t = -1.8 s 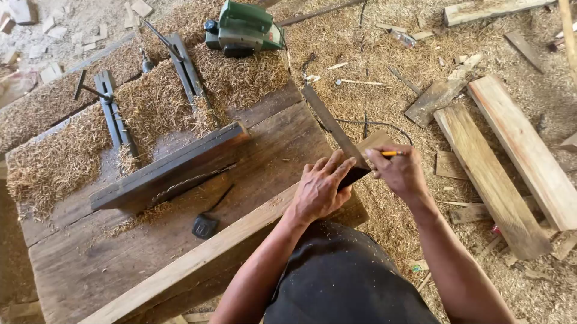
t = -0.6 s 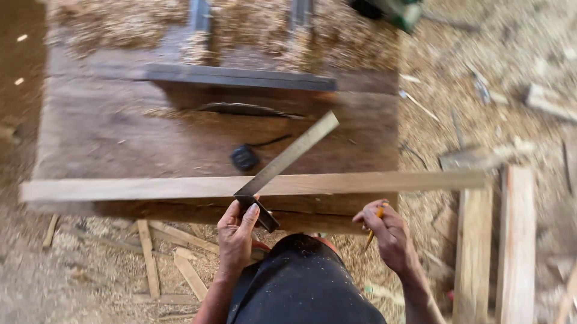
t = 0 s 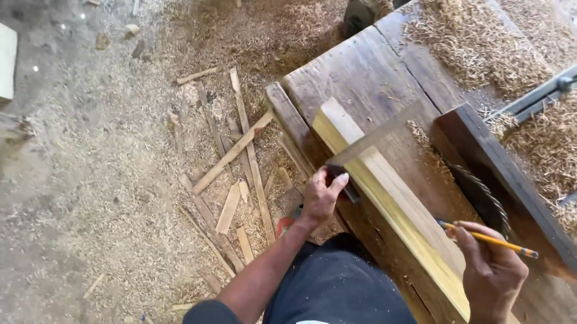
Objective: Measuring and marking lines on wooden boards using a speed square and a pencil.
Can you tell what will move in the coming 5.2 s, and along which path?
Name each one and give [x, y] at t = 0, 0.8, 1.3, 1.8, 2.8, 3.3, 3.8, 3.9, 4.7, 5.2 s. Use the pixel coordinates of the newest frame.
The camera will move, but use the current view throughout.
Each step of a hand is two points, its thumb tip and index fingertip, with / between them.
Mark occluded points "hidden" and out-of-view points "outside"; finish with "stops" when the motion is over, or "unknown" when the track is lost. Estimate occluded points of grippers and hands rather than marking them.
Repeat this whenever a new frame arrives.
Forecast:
metal try square with dark handle: [365, 144] [358, 108] [356, 106] [356, 105] [361, 99] [355, 105] [362, 99] [363, 100] [361, 107] [479, 221]
yellow pencil: [489, 239] [417, 167] [392, 121] [389, 127] [354, 97] [344, 91] [353, 94] [352, 95] [411, 95] [477, 260]
left hand: [344, 176]/[342, 178] [344, 138]/[341, 140] [344, 142]/[336, 143] [343, 140]/[336, 142] [345, 136]/[339, 139] [346, 137]/[338, 138] [349, 136]/[338, 139] [347, 138]/[338, 139] [348, 138]/[342, 138] [411, 220]/[417, 215]
right hand: [463, 230]/[465, 224] [395, 168]/[396, 162] [375, 125]/[373, 123] [374, 132]/[372, 132] [340, 106]/[342, 105] [335, 106]/[342, 103] [340, 103]/[344, 105] [338, 104]/[342, 107] [395, 97]/[396, 93] [487, 300]/[472, 308]

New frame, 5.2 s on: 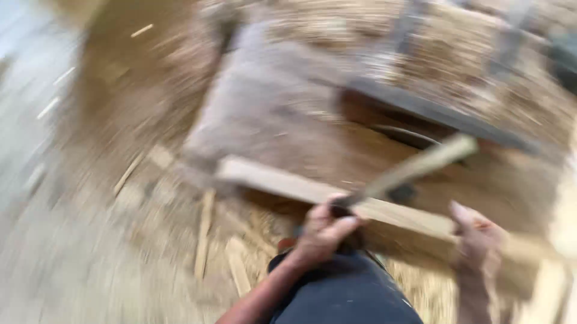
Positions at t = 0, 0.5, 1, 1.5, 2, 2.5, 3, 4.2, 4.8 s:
metal try square with dark handle: [397, 176] [553, 182] outside outside outside outside outside outside outside
yellow pencil: [422, 199] outside outside outside outside outside outside outside outside
left hand: [353, 220]/[354, 208] [544, 206]/[545, 210] outside outside outside outside outside outside outside
right hand: [457, 208]/[454, 222] outside/[547, 256] outside outside outside outside outside outside outside

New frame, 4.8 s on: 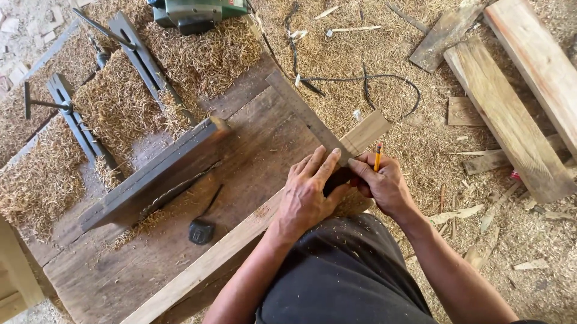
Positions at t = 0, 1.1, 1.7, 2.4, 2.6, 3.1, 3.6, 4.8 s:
metal try square with dark handle: [316, 126] [313, 129] [307, 146] [122, 299] outside outside outside outside
yellow pencil: [377, 160] [372, 140] [419, 162] [307, 148] [210, 196] [114, 316] [144, 300] outside
left hand: [345, 189]/[334, 150] [342, 186]/[333, 153] [330, 193]/[322, 171] outside/[156, 323] outside outside outside outside
right hand: [352, 162]/[349, 172] [352, 141]/[345, 137] [397, 165]/[390, 163] [295, 154]/[299, 153] [205, 205]/[215, 201] [121, 323]/[124, 321] [148, 309]/[157, 308] outside

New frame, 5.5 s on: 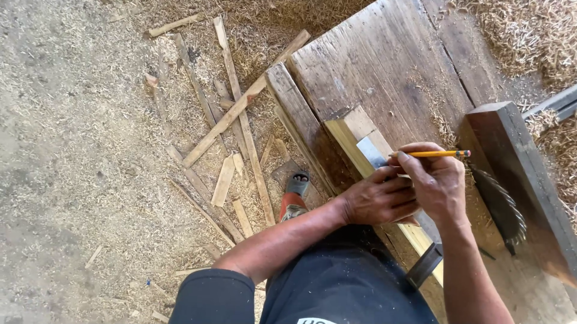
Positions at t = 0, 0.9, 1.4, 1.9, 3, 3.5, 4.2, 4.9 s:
metal try square with dark handle: [421, 218] [414, 216] [410, 214] [428, 194] [404, 128] [403, 126] [409, 124] [409, 123]
yellow pencil: [431, 154] [409, 138] [427, 149] [499, 237] [423, 199] [464, 184] [397, 124] [406, 110]
left hand: [416, 220]/[420, 203] [412, 227]/[414, 208] [412, 226]/[414, 207] [424, 220]/[417, 189] [377, 168]/[371, 167] [376, 165]/[368, 163] [379, 166]/[372, 163] [384, 164]/[369, 161]
right hand: [403, 155]/[401, 149] [384, 139]/[385, 136] [403, 139]/[404, 134] [481, 239]/[474, 221] [396, 208]/[419, 183] [451, 181]/[436, 181] [376, 134]/[376, 133] [389, 122]/[392, 118]

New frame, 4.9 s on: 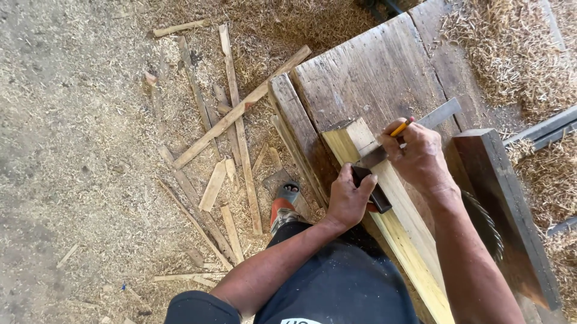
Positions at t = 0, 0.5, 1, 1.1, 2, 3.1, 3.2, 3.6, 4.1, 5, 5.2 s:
metal try square with dark handle: [401, 140] [395, 149] outside outside outside outside outside outside outside outside outside
yellow pencil: [399, 129] [430, 141] outside outside outside outside outside outside outside outside outside
long pale wooden board: [421, 261] [421, 261] [421, 261] [421, 261] [422, 299] [405, 293] [405, 293] [414, 300] [412, 311] stops
black tape measure: hidden hidden [440, 255] [440, 255] [440, 255] [440, 240] [454, 228] [450, 220] stops
left hand: [376, 177]/[362, 173] [372, 178]/[362, 175] outside outside [458, 312]/[441, 287] [458, 279]/[478, 255] [475, 273]/[504, 257] outside outside outside outside
right hand: [383, 138]/[386, 135] [406, 147]/[409, 142] [440, 322]/[456, 298] outside outside outside outside outside outside outside outside

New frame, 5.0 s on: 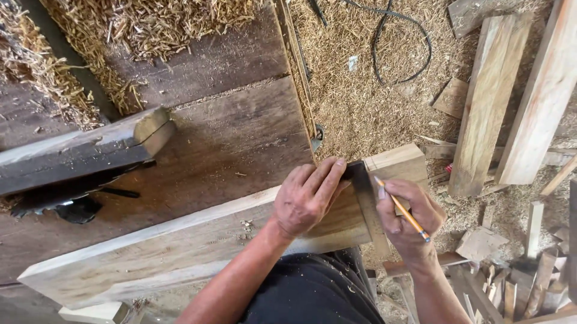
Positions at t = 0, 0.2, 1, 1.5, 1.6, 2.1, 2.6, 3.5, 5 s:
metal try square with dark handle: [367, 202] [366, 205] [370, 203] [370, 203] [370, 203] [373, 209] [374, 222] [146, 317] [63, 285]
yellow pencil: [403, 210] [401, 206] [401, 203] [410, 209] [410, 199] [411, 225] [415, 267] outside [42, 266]
left hand: [345, 183]/[341, 159] [344, 183]/[343, 160] [341, 185]/[345, 160] [344, 184]/[345, 161] [344, 183]/[345, 160] [346, 185]/[347, 165] [350, 191]/[348, 173] outside [86, 323]/[98, 311]
right hand: [386, 189]/[390, 186] [385, 187]/[390, 185] [385, 185]/[386, 183] [392, 192]/[394, 192] [391, 182]/[392, 180] [392, 207]/[393, 207] [398, 250]/[397, 251] outside [46, 272]/[42, 261]

